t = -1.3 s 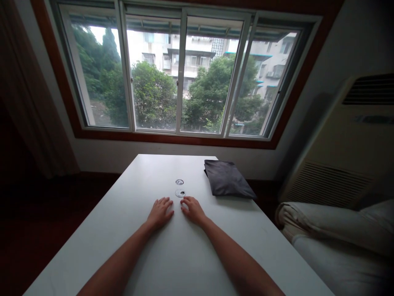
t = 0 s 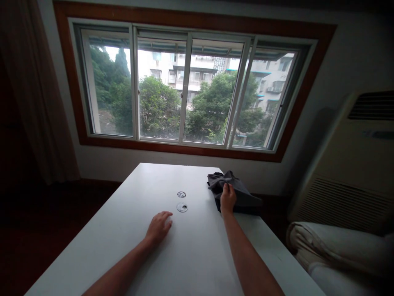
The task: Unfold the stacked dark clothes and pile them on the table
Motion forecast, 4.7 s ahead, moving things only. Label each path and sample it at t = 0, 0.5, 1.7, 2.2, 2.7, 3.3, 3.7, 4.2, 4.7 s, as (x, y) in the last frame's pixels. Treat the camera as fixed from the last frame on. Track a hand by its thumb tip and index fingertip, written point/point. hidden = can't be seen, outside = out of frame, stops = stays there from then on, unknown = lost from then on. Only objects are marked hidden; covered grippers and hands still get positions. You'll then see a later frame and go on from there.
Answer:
gray shirt: (234, 189) (163, 235) (169, 249) (144, 240) (148, 244) stops
navy blue shirt: (246, 210) (246, 210) (246, 210) (246, 210) (246, 210) (246, 210) (233, 193) (228, 189) (180, 234)
right hand: (226, 184)/(223, 184) (183, 219)/(178, 216) (193, 204)/(191, 199) (197, 203)/(195, 205) (221, 200)/(228, 195) (222, 201)/(221, 199) (222, 201)/(221, 200) (224, 190)/(223, 190) (188, 204)/(187, 207)

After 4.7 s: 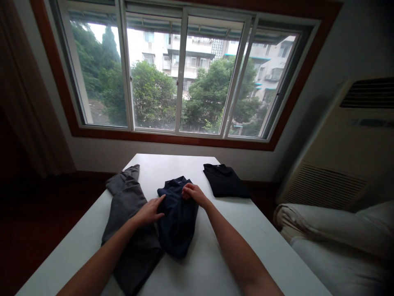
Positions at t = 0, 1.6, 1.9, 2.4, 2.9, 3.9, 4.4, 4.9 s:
navy blue shirt: (177, 216) (98, 224) (117, 236) (135, 227) stops
black polo shirt: (225, 181) (225, 181) (225, 181) (225, 181) (230, 181) (201, 238) (201, 253) (131, 230)
left hand: (161, 214)/(165, 197) (44, 219)/(68, 213) (109, 223)/(119, 219) (143, 202)/(147, 193) (140, 201)/(137, 192) (177, 237)/(189, 224) outside (44, 250)/(91, 201)
right hand: (184, 190)/(184, 193) (177, 168)/(177, 169) (158, 151)/(159, 149) (201, 179)/(202, 178) (220, 181)/(219, 181) (206, 194)/(205, 195) (179, 217)/(180, 204) (178, 159)/(178, 157)

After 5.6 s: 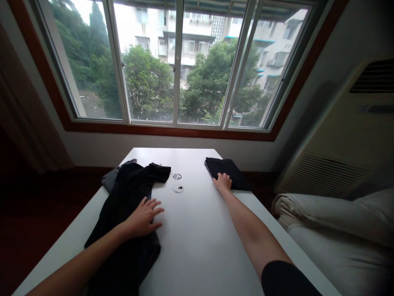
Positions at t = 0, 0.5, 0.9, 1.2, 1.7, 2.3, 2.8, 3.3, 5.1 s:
black shirt: (228, 173) (221, 173) (193, 244) (198, 251) (160, 257) (103, 240) (118, 228) (118, 227) (105, 224)
slate blue shirt: hidden (227, 185) (227, 185) (227, 185) (227, 185) (227, 185) (227, 180) (211, 170) (141, 188)
left hand: (160, 224)/(164, 213) (132, 247)/(135, 248) (159, 236)/(174, 210) (161, 280)/(184, 260) unknown
right hand: (216, 178)/(218, 175) (224, 173)/(222, 173) (194, 237)/(192, 240) (194, 201)/(199, 189) (178, 182)/(178, 185) (195, 167)/(195, 168) (211, 178)/(210, 178) (207, 155)/(205, 158) (169, 183)/(165, 183)

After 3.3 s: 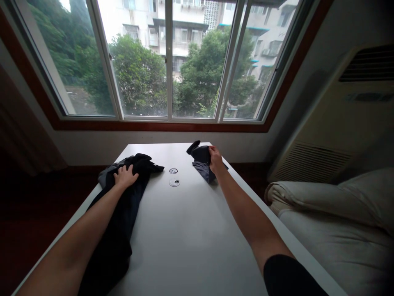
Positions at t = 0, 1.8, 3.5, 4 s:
black shirt: (117, 222) (95, 219) stops
slate blue shirt: (204, 162) (137, 183) (131, 192) (130, 205)
left hand: (137, 172)/(131, 165) (155, 250)/(166, 233) (142, 176)/(133, 168) (148, 176)/(146, 167)
right hand: (202, 148)/(200, 151) (165, 177)/(162, 177) (95, 275)/(91, 256) (169, 202)/(166, 202)

